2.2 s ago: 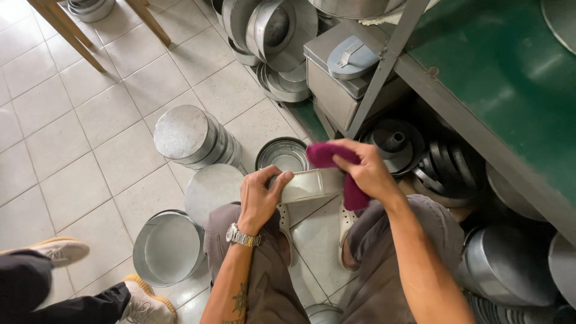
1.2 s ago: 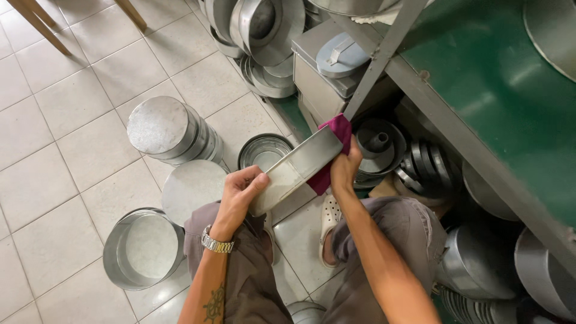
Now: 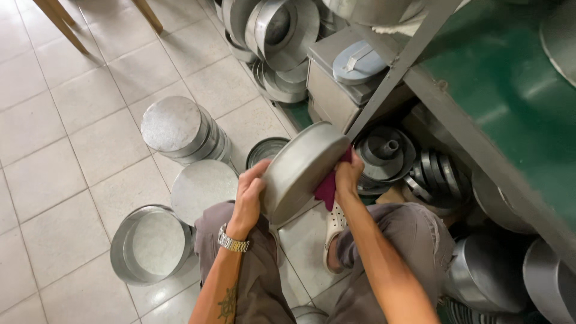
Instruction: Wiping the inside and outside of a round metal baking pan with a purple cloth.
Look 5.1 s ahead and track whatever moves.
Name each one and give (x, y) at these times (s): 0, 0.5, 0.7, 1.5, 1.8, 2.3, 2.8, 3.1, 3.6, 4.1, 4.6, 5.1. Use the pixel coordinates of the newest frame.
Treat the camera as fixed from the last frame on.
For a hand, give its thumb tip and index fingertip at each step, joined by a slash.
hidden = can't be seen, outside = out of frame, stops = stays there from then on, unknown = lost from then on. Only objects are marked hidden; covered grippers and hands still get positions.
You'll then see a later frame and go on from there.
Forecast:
purple cloth: (329, 184) (283, 171) (308, 151) (286, 159) (280, 162) (336, 176) (263, 177) (319, 153) (345, 176) (363, 211) (301, 216) (317, 157)
large round metal baking pan: (304, 174) (292, 179) (289, 185) (284, 189) (282, 188) (295, 169) (279, 151) (296, 173) (308, 184) (298, 172) (293, 158) (310, 159)
left hand: (265, 185)/(283, 166) (257, 166)/(273, 181) (277, 168)/(275, 184) (267, 162)/(277, 174) (259, 160)/(275, 174) (256, 167)/(264, 163) (229, 163)/(237, 164) (266, 168)/(266, 162) (272, 174)/(273, 191) (264, 117)/(264, 124) (272, 138)/(261, 111) (259, 150)/(257, 126)
right hand: (338, 168)/(344, 146) (289, 193)/(269, 188) (322, 153)/(310, 143) (300, 173)/(280, 173) (297, 167)/(278, 164) (338, 166)/(336, 146) (266, 211)/(248, 183) (317, 160)/(320, 128) (357, 139)/(345, 131) (325, 195)/(328, 173) (286, 220)/(264, 193) (309, 157)/(315, 145)

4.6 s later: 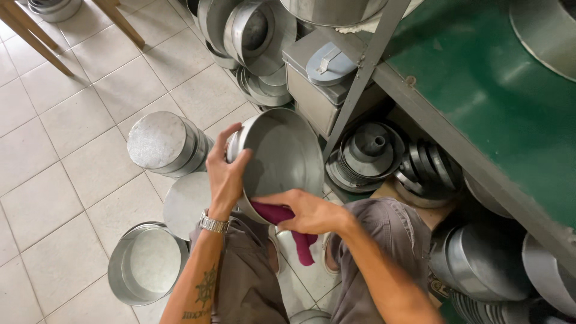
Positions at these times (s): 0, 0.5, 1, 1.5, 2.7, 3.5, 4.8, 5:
purple cloth: (290, 223) (302, 162) (269, 153) (321, 166) (427, 292) outside outside outside
large round metal baking pan: (277, 165) (296, 163) (299, 177) (274, 176) (363, 218) outside outside outside
left hand: (252, 148)/(240, 121) (244, 159)/(240, 135) (254, 157)/(252, 134) (251, 174)/(239, 135) (287, 202)/(277, 166) outside outside outside
right hand: (275, 228)/(251, 203) (294, 163)/(299, 149) (271, 188)/(247, 181) (315, 183)/(313, 183) (426, 256)/(423, 216) outside outside outside

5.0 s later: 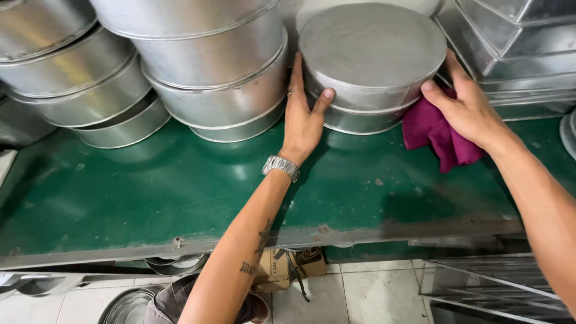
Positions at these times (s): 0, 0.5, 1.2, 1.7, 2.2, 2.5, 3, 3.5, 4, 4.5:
purple cloth: (436, 133) (338, 231) outside outside outside outside outside outside (32, 317) outside
large round metal baking pan: (372, 56) (300, 91) hidden hidden hidden hidden hidden hidden hidden hidden
left hand: (331, 90)/(298, 55) (272, 275)/(276, 185) outside outside outside outside (180, 321)/outside (182, 313)/(182, 315) outside outside
right hand: (424, 82)/(430, 41) (335, 214)/(333, 189) outside outside outside (80, 319)/outside (67, 317)/outside (69, 318)/outside (53, 301)/(20, 316) outside

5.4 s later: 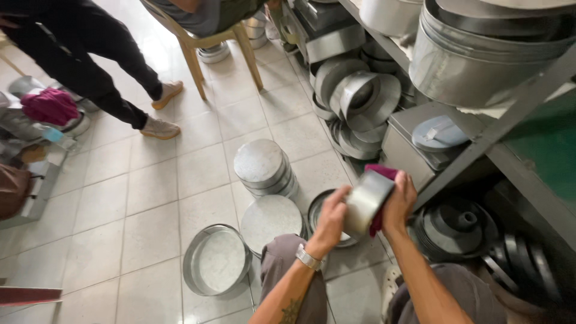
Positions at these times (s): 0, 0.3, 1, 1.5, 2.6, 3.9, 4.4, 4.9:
purple cloth: (382, 184) (359, 179) (385, 227) (341, 219) (346, 231) (365, 211) (370, 216) (379, 215)
small round metal baking pan: (367, 202) (347, 211) (357, 186) (351, 189) (351, 184) (343, 200) (355, 195) (367, 184)
left hand: (343, 207)/(352, 188) (337, 190)/(342, 207) (334, 177)/(334, 165) (337, 171)/(331, 153) (340, 176)/(330, 153) (333, 201)/(331, 171) (355, 192)/(341, 170) (367, 204)/(350, 173)
right hand: (404, 173)/(394, 172) (353, 195)/(345, 188) (374, 186)/(372, 180) (357, 220)/(334, 219) (341, 219)/(325, 210) (348, 235)/(346, 219) (369, 192)/(362, 178) (389, 186)/(380, 185)

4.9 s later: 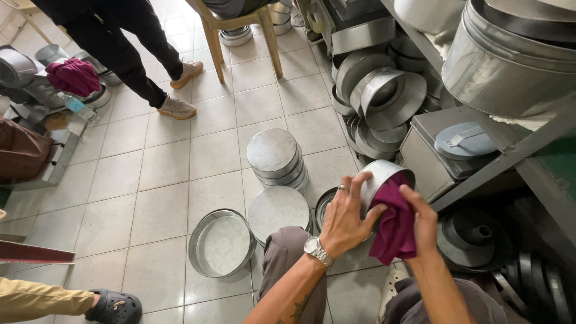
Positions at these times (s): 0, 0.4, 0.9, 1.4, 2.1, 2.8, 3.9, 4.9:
purple cloth: (393, 221) (398, 229) (400, 229) (396, 231) (399, 230) (418, 240) (364, 182) (369, 193)
small round metal baking pan: (385, 187) (387, 189) (390, 191) (389, 189) (387, 193) (377, 192) (355, 208) (367, 198)
left hand: (385, 208)/(370, 174) (379, 225)/(367, 181) (380, 226)/(370, 181) (376, 225)/(370, 177) (378, 227)/(371, 183) (352, 183)/(343, 164) (354, 192)/(362, 194) (348, 188)/(363, 202)
right hand: (407, 192)/(398, 190) (387, 191)/(393, 197) (399, 188)/(401, 190) (391, 193)/(389, 187) (408, 177)/(395, 184) (394, 205)/(396, 195) (358, 192)/(353, 179) (352, 225)/(342, 210)

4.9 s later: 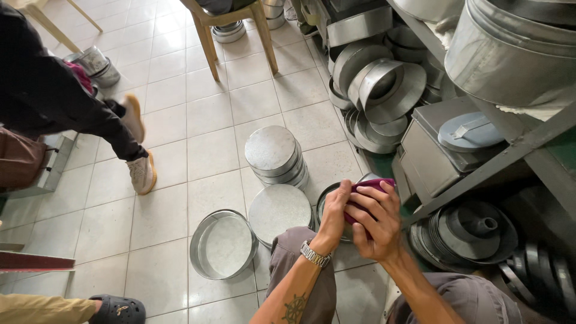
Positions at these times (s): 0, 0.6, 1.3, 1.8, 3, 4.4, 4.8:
purple cloth: (369, 189) (374, 180) (395, 184) (351, 197) (391, 196) (392, 207) (367, 182)
small round metal baking pan: (367, 193) (364, 210) (376, 200) (330, 182) (370, 204) (374, 197) (363, 219)
left hand: (348, 184)/(363, 197) (362, 191)/(373, 195) (363, 201)/(370, 201) (310, 177)/(321, 172) (359, 192)/(366, 197) (366, 199)/(368, 192) (358, 194)/(369, 209)
right hand: (353, 223)/(342, 207) (390, 184)/(376, 175) (408, 163)/(390, 173) (350, 209)/(353, 195) (392, 192)/(381, 167) (400, 180)/(399, 176) (378, 207)/(364, 187)

